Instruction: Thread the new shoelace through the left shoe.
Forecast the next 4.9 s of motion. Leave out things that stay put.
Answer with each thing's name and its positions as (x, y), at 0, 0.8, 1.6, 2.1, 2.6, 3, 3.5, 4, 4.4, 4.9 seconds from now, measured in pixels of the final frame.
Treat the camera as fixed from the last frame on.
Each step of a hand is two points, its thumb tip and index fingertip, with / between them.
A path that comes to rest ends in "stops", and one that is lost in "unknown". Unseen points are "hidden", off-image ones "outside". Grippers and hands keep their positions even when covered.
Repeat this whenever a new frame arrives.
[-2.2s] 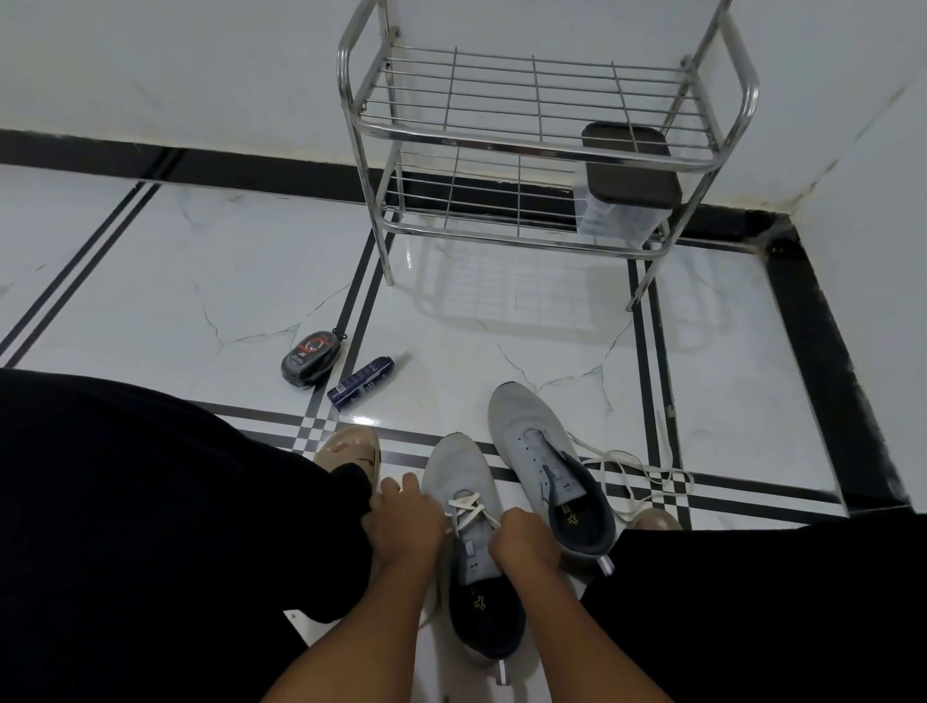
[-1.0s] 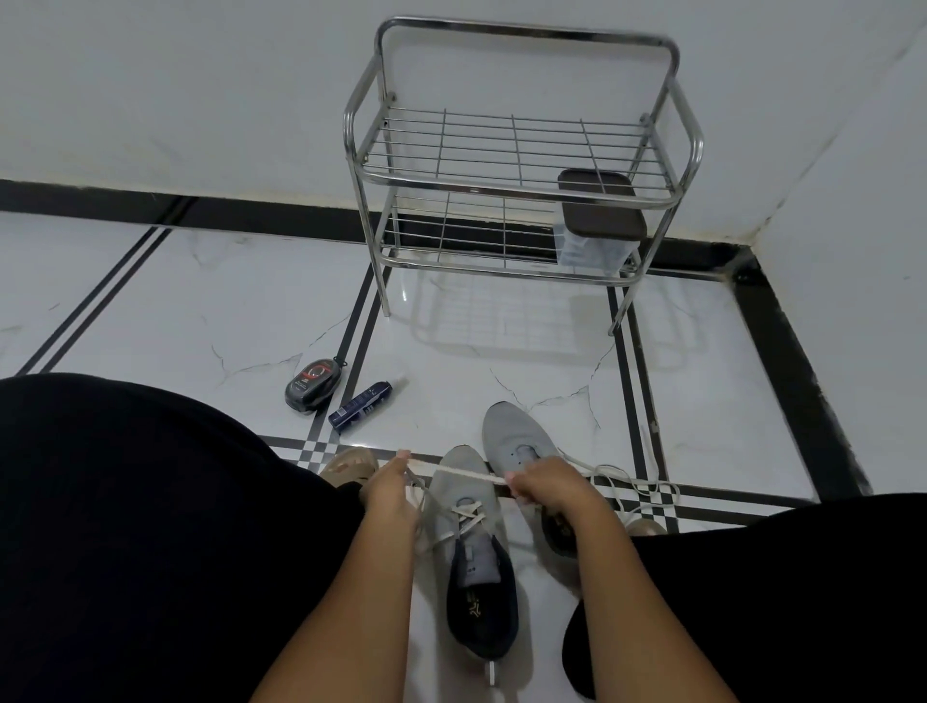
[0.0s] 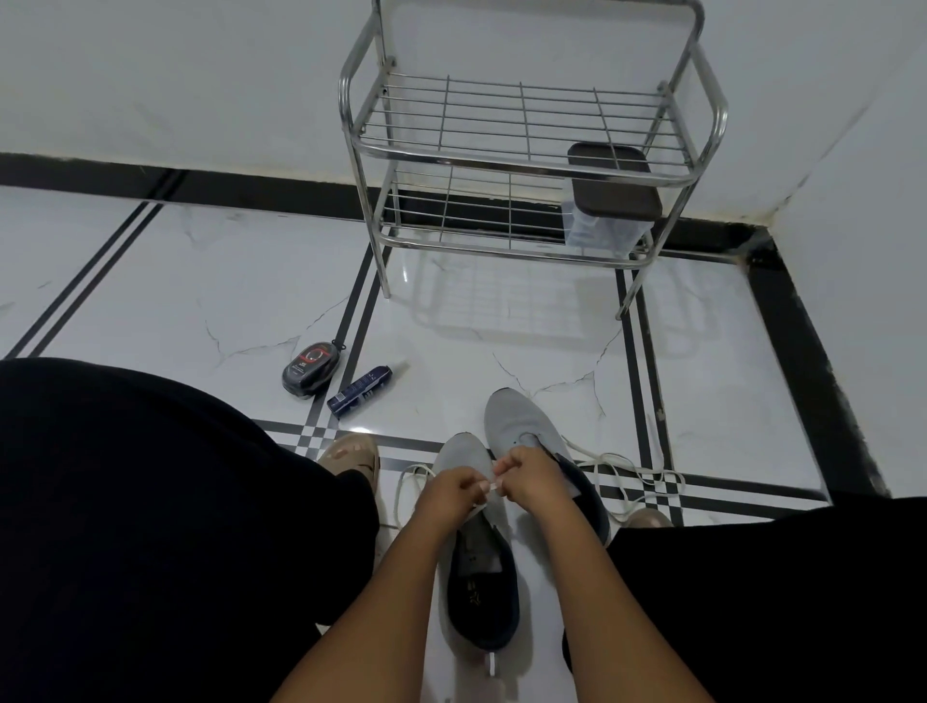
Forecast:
white shoelace: (487, 490) (474, 506) (480, 507) (483, 507) (479, 508) (470, 510) (473, 504) (474, 502) (462, 505) (459, 505)
left hand: (486, 486)/(492, 491) (468, 510)/(458, 517) (469, 512)/(471, 521) (479, 509)/(480, 514) (466, 520)/(423, 495) (458, 530)/(418, 512) (447, 515)/(451, 525) (463, 505)/(437, 515) (440, 528)/(447, 535) (436, 529)/(444, 537)
right hand: (509, 487)/(497, 477) (501, 527)/(494, 528) (502, 528)/(493, 524) (497, 519)/(491, 525) (622, 436)/(627, 432) (509, 515)/(510, 520) (501, 511)/(497, 515) (515, 445)/(516, 448) (478, 514)/(468, 515) (468, 520)/(460, 527)

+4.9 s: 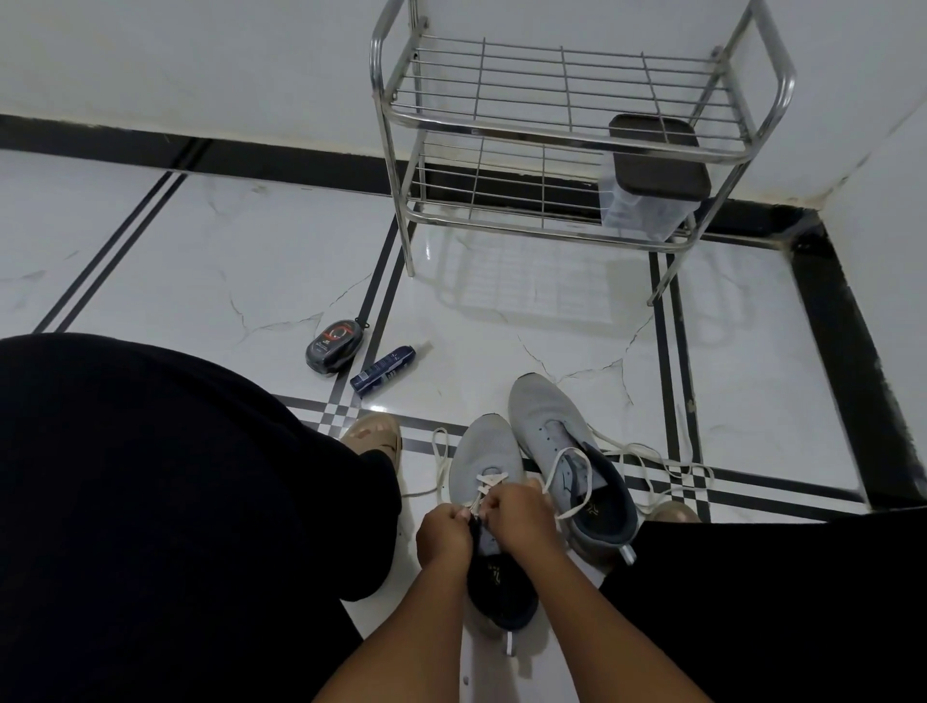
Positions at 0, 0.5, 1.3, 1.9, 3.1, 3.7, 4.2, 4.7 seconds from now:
gray sneaker: (488, 530) (489, 529) (497, 512) stops
white shoelace: (482, 490) (481, 492) (493, 478) (500, 480) (492, 480) (494, 464) (508, 471) (509, 474)
left hand: (458, 512)/(465, 520) (473, 517)/(476, 523) (469, 499)/(459, 518) (469, 508)/(462, 518) (496, 433)/(503, 432) (435, 460)/(410, 458) (501, 458)/(503, 468) (510, 466)/(509, 473)
right hand: (491, 506)/(483, 511) (496, 506)/(484, 492) (518, 503)/(521, 506) (529, 501)/(530, 506) (486, 455)/(478, 463) (553, 465)/(532, 455) (540, 463)/(536, 450) (527, 469)/(531, 458)

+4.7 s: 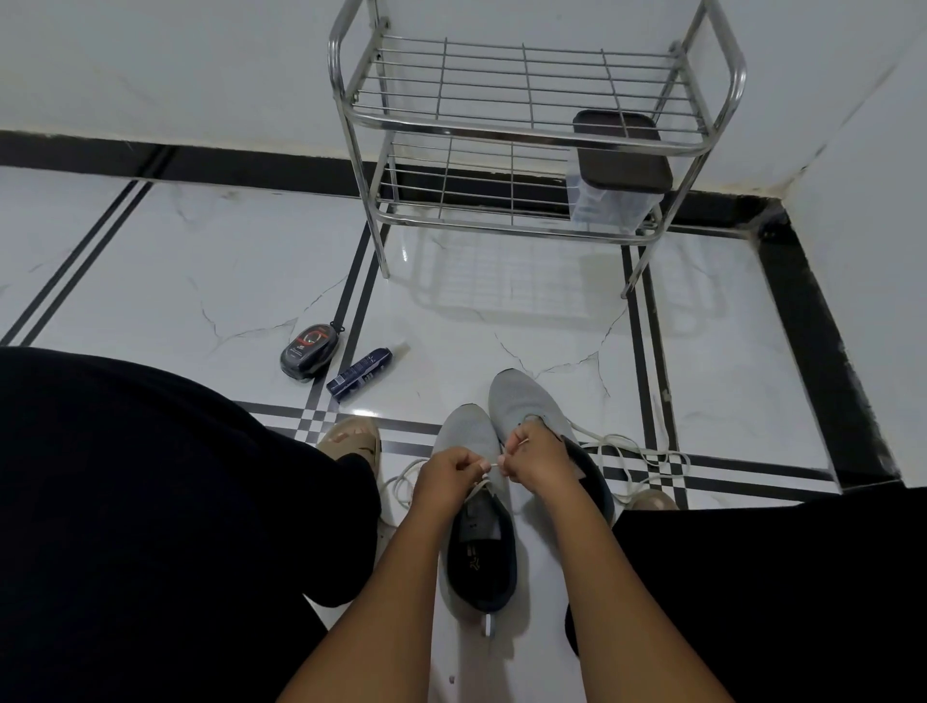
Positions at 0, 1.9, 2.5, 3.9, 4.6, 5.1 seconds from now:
gray sneaker: (477, 510) (475, 498) (471, 496) (463, 495) (458, 494) (471, 494)
white shoelace: (487, 471) (470, 472) stops
left hand: (488, 462)/(487, 469) (462, 505)/(434, 502) (445, 500)/(441, 504) (438, 504)/(448, 501) (434, 501)/(448, 501) (426, 497)/(425, 497)
right hand: (504, 465)/(508, 453) (550, 454)/(547, 454) (561, 460)/(568, 459) (474, 493)/(463, 498) (456, 488)/(454, 494) (497, 533)/(512, 528)

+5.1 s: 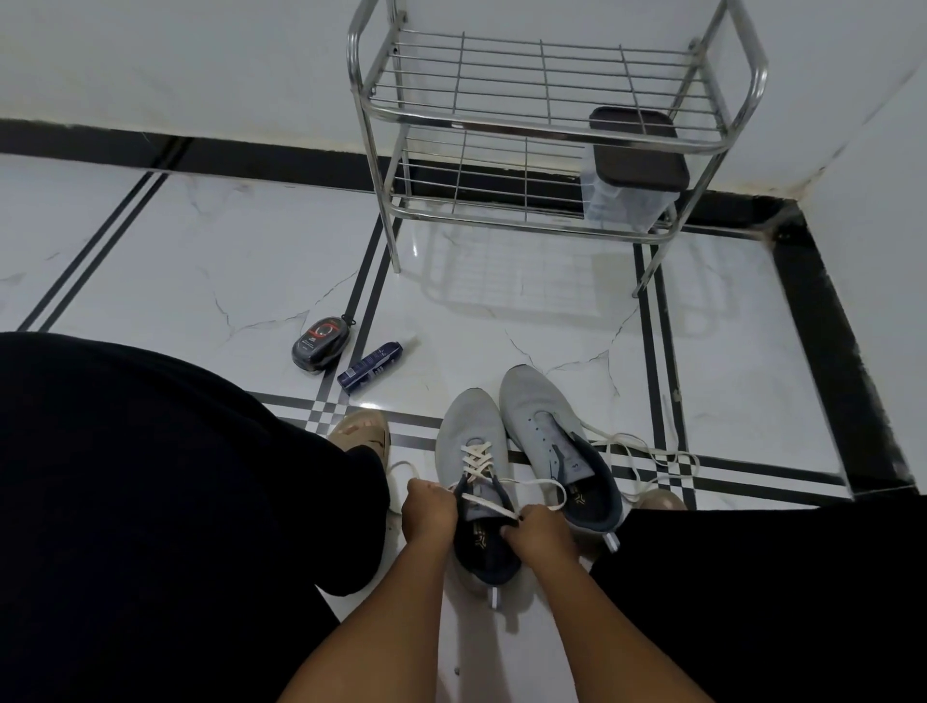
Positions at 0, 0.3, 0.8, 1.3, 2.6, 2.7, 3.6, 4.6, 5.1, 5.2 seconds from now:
left hand: (435, 491)/(434, 490) (371, 434)/(368, 442) (416, 480)/(421, 485) (454, 486)/(445, 506) (482, 441)/(482, 445) (479, 434)/(478, 437) (491, 445)/(503, 446) (486, 472)/(490, 478) (485, 489)/(490, 492) (485, 489)/(489, 492)
right hand: (505, 528)/(519, 523) (503, 532)/(510, 532) (508, 481)/(508, 488) (514, 481)/(516, 494) (475, 447)/(480, 452) (484, 442)/(481, 454) (504, 446)/(507, 446) (515, 493)/(507, 495) stops

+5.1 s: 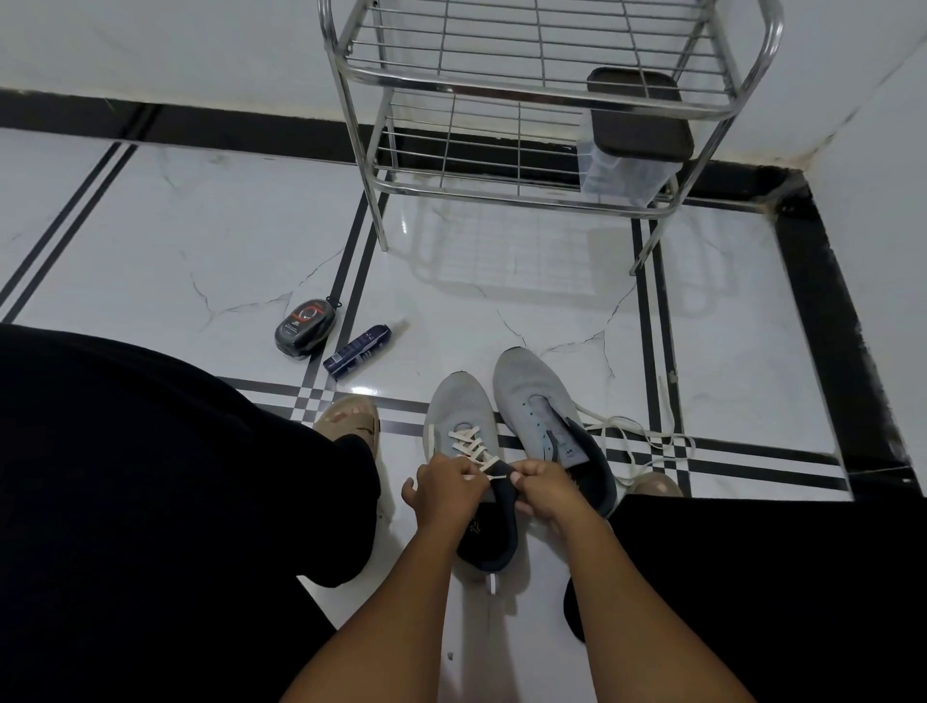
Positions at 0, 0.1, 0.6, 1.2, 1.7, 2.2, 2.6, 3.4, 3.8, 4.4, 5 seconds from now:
gray sneaker: (482, 477) (483, 476) (484, 474) (486, 474) (489, 472) (489, 472) (480, 473) (469, 464) (468, 465) (470, 469) (470, 480)
left hand: (477, 476)/(482, 479) (477, 476)/(481, 479) (481, 471)/(484, 470) (487, 466)/(488, 467) (499, 468)/(501, 470) (493, 466)/(492, 469) (475, 481)/(458, 452) (440, 473)/(447, 476) (423, 475)/(430, 482) (439, 473)/(437, 482) (475, 365)/(466, 391)
right hand: (516, 481)/(500, 478) (515, 479)/(499, 475) (511, 479)/(496, 472) (510, 480)/(496, 474) (516, 480)/(503, 472) (515, 481)/(500, 474) (524, 470)/(516, 472) (516, 469)/(512, 488) (528, 473)/(531, 468) (509, 468)/(509, 474) (554, 351)/(529, 345)

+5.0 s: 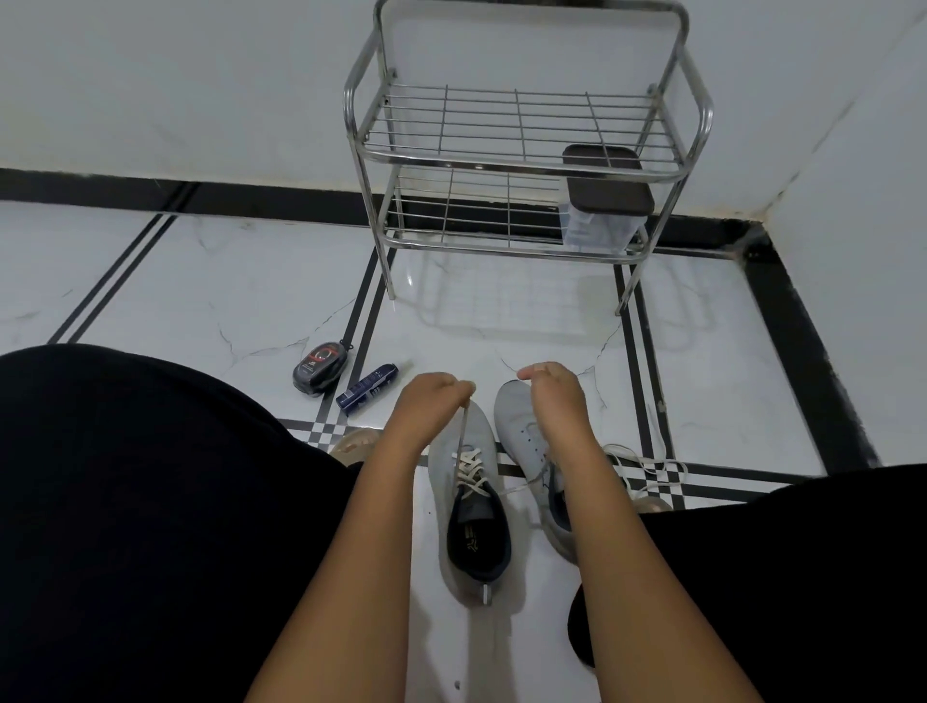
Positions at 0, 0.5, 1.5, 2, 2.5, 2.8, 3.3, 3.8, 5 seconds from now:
left hand: (472, 385)/(465, 407) (476, 354)/(461, 361) (500, 366)/(494, 375) (503, 366)/(492, 381) (497, 371)/(498, 370) (496, 370)/(498, 370) (504, 359)/(503, 356) (457, 437)/(476, 443) (437, 473)/(443, 454)
right hand: (541, 373)/(519, 369) (506, 353)/(498, 349) (504, 353)/(496, 348) (496, 358)/(488, 352) (548, 327)/(546, 324) (494, 410)/(489, 403) (472, 419)/(463, 429) (494, 439)/(496, 445) (525, 444)/(522, 427)

